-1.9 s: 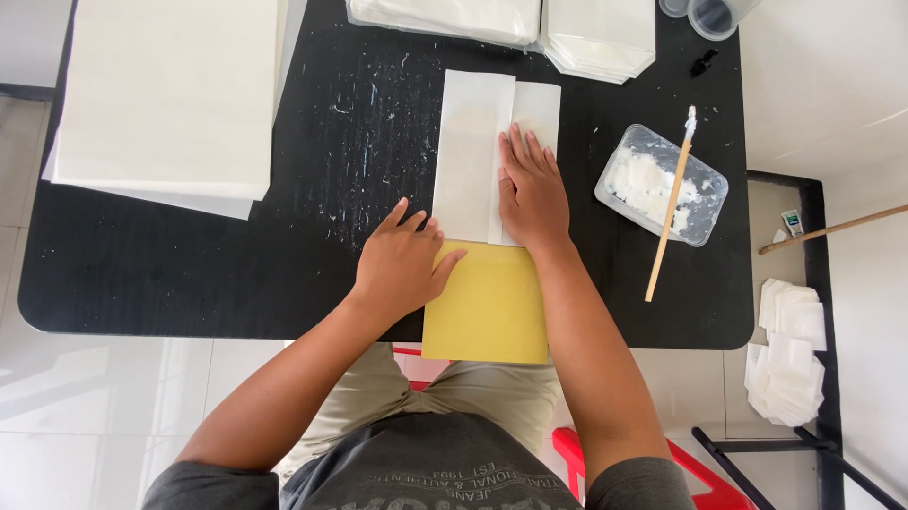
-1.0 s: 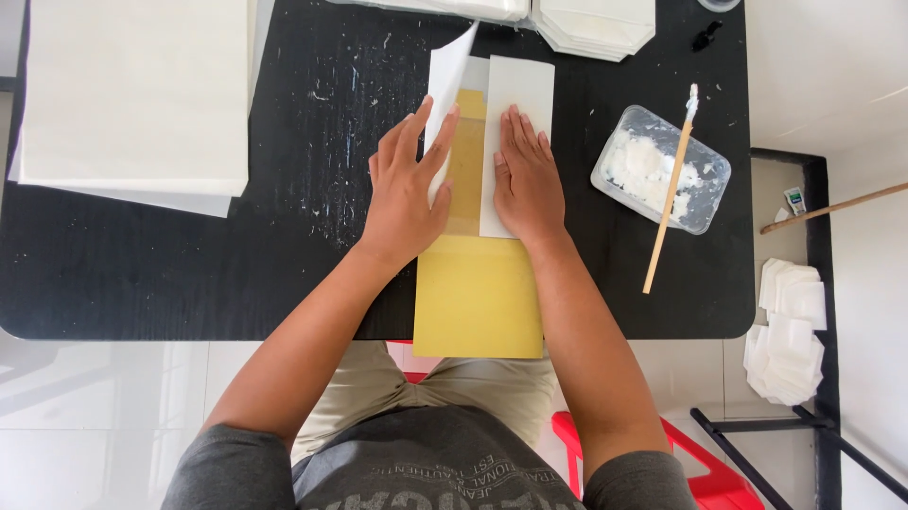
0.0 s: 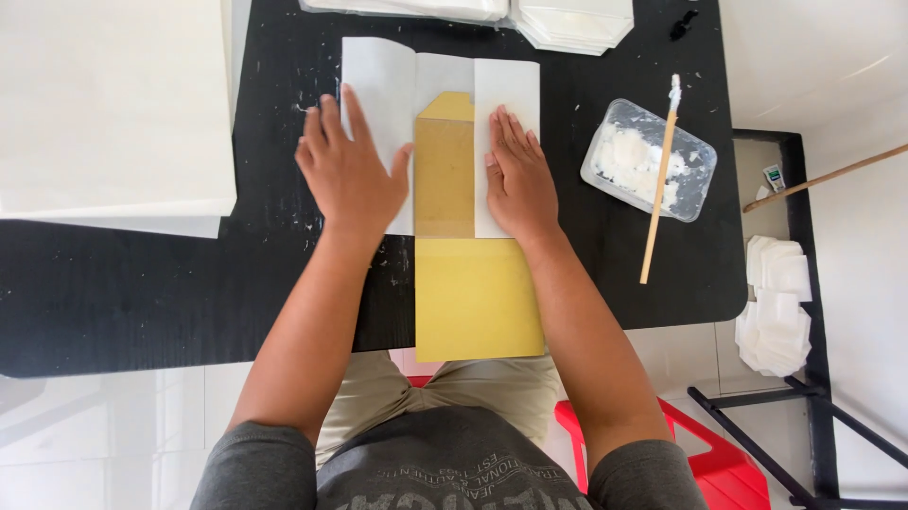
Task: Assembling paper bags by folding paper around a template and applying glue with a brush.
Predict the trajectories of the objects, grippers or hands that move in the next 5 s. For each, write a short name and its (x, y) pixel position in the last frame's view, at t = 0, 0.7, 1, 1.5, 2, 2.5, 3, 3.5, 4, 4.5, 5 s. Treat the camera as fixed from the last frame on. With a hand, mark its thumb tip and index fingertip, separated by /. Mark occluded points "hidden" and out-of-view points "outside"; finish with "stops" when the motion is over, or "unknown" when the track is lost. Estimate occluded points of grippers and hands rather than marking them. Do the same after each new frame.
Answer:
wooden glue brush: (660, 178) (660, 178) (660, 178) (660, 178) (657, 179) (674, 121) (475, 113) (466, 150) (460, 159) (459, 161) (461, 154)
left hand: (409, 149)/(351, 91) (479, 199)/(491, 157) (483, 206)/(488, 151) (485, 205)/(489, 163) (489, 203)/(488, 164) (496, 184)/(479, 152) (499, 184)/(462, 112) (494, 182)/(461, 112) stops
right hand: (493, 156)/(491, 116) (493, 156)/(494, 112) (541, 198)/(527, 169) (665, 256)/(689, 219) (650, 232)/(644, 216) (745, 147)/(726, 143) (486, 96)/(506, 64) (470, 132)/(474, 105) (456, 139)/(463, 112) stops

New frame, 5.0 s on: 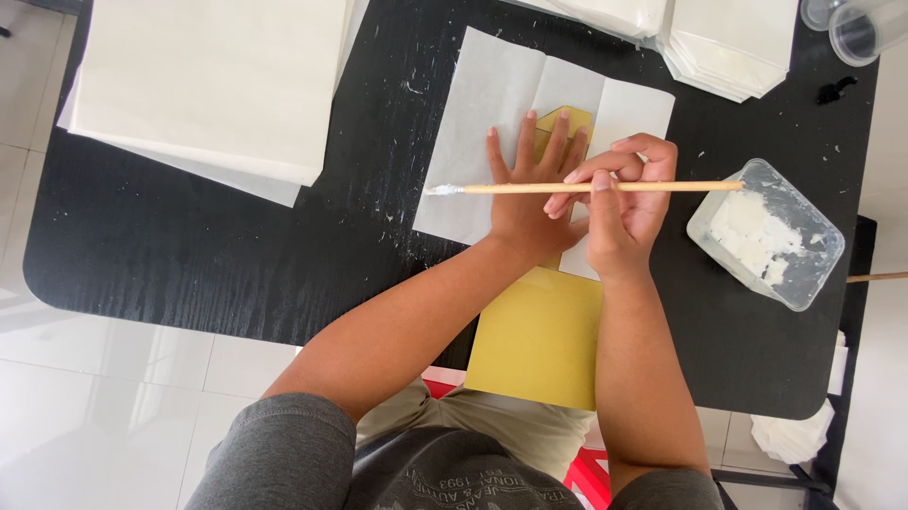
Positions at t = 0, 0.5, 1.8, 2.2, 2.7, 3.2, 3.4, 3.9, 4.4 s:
wooden glue brush: (583, 187) (581, 192) (579, 169) (601, 164) (587, 180) (580, 196) (586, 188) (600, 159) (569, 48)
left hand: (589, 219)/(584, 135) (585, 214)/(585, 134) (576, 219)/(582, 135) (578, 219)/(583, 137) (574, 206)/(586, 136) (576, 196)/(591, 138) (576, 195)/(589, 137) (574, 212)/(580, 140) (583, 210)/(572, 133)
right hand: (600, 177)/(617, 149) (593, 177)/(607, 151) (587, 169)/(610, 143) (584, 162)/(616, 150) (551, 182)/(583, 161) (541, 199)/(573, 171) (546, 193)/(577, 168) (603, 154)/(605, 146) (509, 67)/(540, 35)

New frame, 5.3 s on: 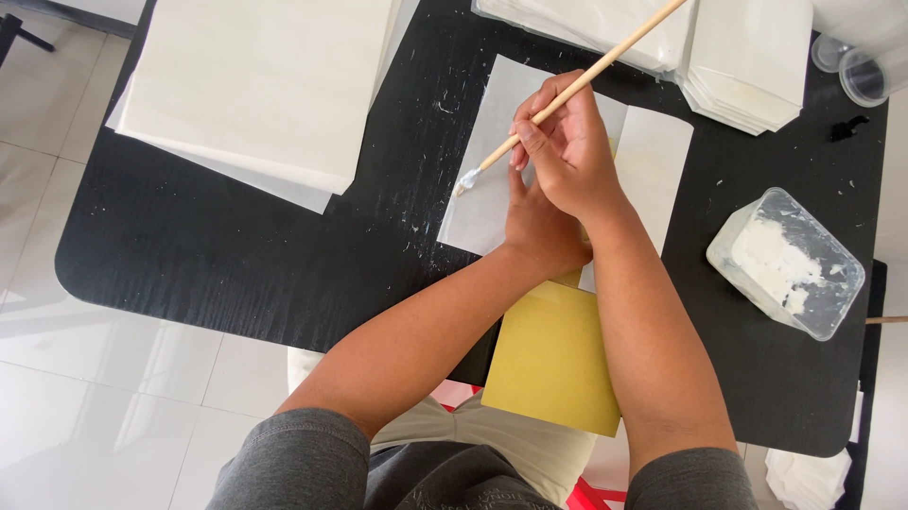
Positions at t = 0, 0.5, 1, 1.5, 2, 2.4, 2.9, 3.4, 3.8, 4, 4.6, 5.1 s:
wooden glue brush: (576, 88) (618, 76) (600, 98) (550, 112) (607, 75) (624, 85) (630, 86) (607, 73) (611, 84) (612, 87) (623, 124) (609, 133)
right hand: (520, 121)/(538, 109) (539, 108)/(555, 96) (528, 140)/(539, 116) (500, 166)/(502, 148) (538, 100)/(550, 89) (547, 111)/(566, 85) (557, 111)/(571, 89) (561, 80)/(576, 72) (586, 90)/(602, 80) (580, 85)/(599, 81) (548, 124)/(556, 99) (521, 157)/(524, 127)

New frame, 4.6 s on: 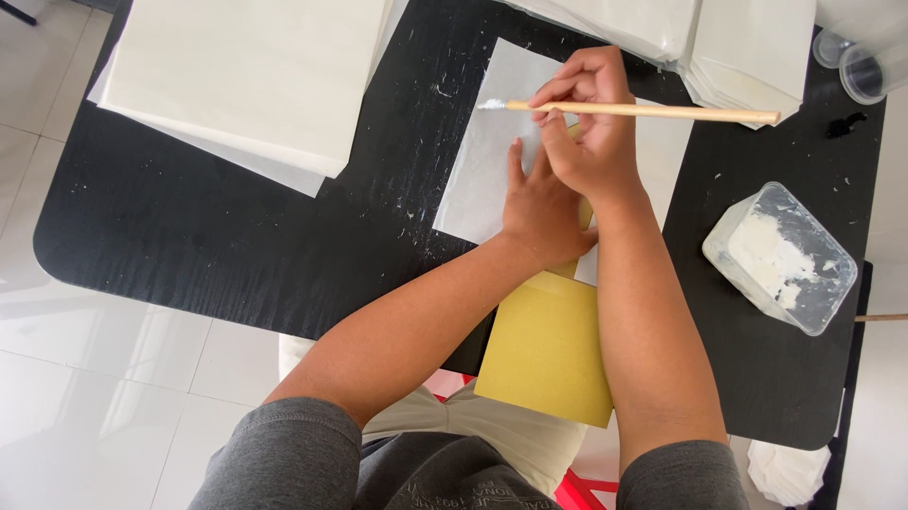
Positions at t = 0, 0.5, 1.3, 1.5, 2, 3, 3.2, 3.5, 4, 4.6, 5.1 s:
wooden glue brush: (629, 109) (615, 117) outside outside outside outside (907, 125) (622, 6) (578, 42) (594, 38) (583, 46)
left hand: (606, 222)/(591, 143) (592, 210)/(581, 149) (618, 232)/(603, 149) (615, 230)/(603, 147) (615, 230)/(603, 148) (614, 229)/(599, 146) (616, 230)/(600, 146) (607, 231)/(598, 149) (592, 214)/(601, 150) stops
right hand: (552, 108)/(561, 81) (524, 141)/(528, 109) outside outside (884, 258)/outside outside (861, 109)/(881, 104) (600, 7)/outside (544, 60)/(560, 29) (557, 47)/(577, 22) (547, 59)/(564, 31)

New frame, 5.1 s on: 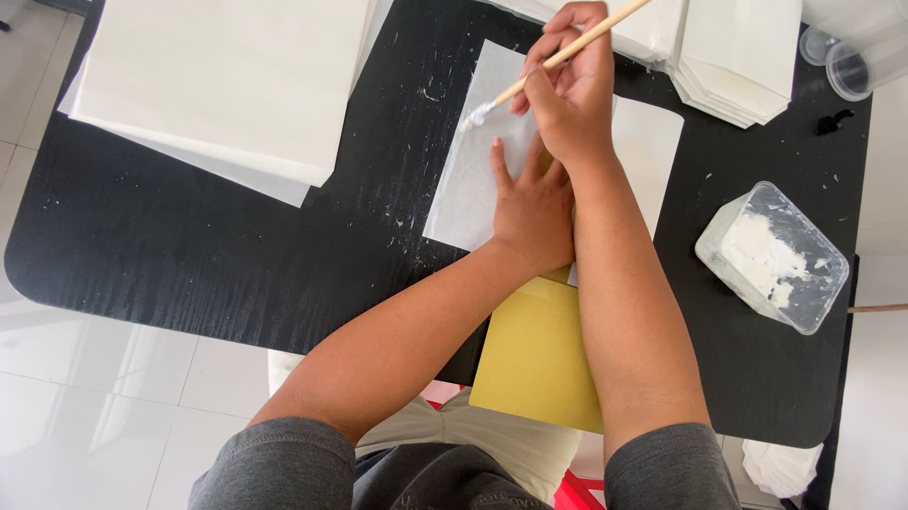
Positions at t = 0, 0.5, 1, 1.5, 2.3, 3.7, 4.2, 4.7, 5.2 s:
wooden glue brush: (570, 51) (582, 46) (588, 44) (617, 34) (630, 31) (649, 45) (650, 49) (649, 28) (662, 26)
right hand: (535, 65)/(551, 36) (538, 54)/(556, 33) (537, 62)/(553, 33) (544, 49)/(565, 22) (557, 55)/(575, 24) (561, 51)/(584, 19) (557, 58)/(579, 22) (563, 40)/(581, 16) (576, 22)/(590, 8)

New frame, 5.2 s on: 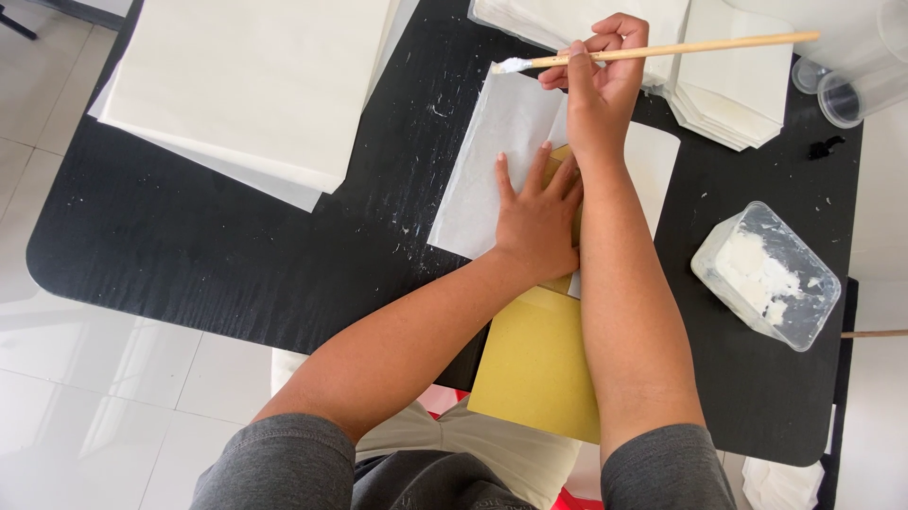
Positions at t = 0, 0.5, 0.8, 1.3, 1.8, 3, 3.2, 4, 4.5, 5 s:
wooden glue brush: (657, 51) (655, 60) (639, 59) (626, 53) (641, 63) (628, 87) (627, 92) (633, 96) (615, 92) (617, 78)
right hand: (576, 46)/(590, 33) (571, 50)/(593, 31) (556, 63)/(575, 42) (563, 67)/(575, 42) (565, 67)/(580, 41) (554, 74)/(565, 50) (559, 66)/(571, 48) (557, 74)/(560, 58) (518, 112)/(517, 96) (518, 107)/(519, 98)

